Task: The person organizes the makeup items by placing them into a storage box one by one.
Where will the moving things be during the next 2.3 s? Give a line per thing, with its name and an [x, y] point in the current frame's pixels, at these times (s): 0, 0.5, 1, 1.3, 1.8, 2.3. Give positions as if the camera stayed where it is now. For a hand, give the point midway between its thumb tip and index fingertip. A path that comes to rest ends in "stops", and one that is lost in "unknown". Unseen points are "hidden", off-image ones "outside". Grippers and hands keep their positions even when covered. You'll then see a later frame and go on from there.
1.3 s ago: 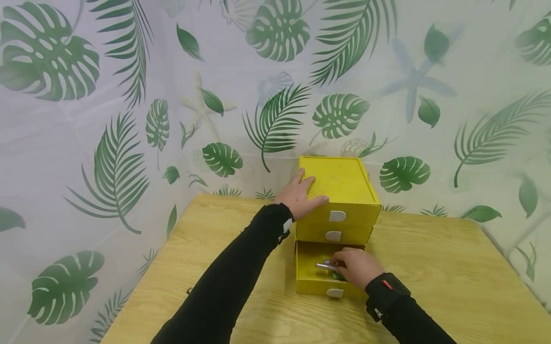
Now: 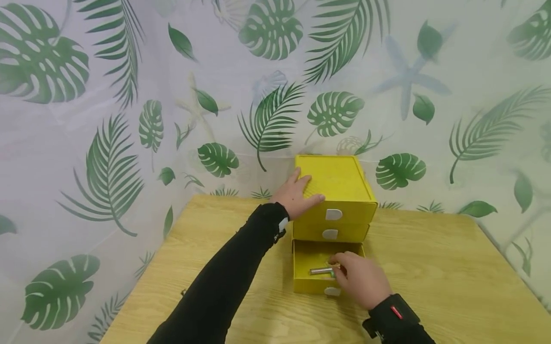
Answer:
yellow drawer with white pull tab: [327, 271] [331, 270] [330, 268] [331, 263] [328, 254] [326, 249]
right hand: [335, 260] [332, 280] [330, 278] [331, 271] [331, 257] [330, 252]

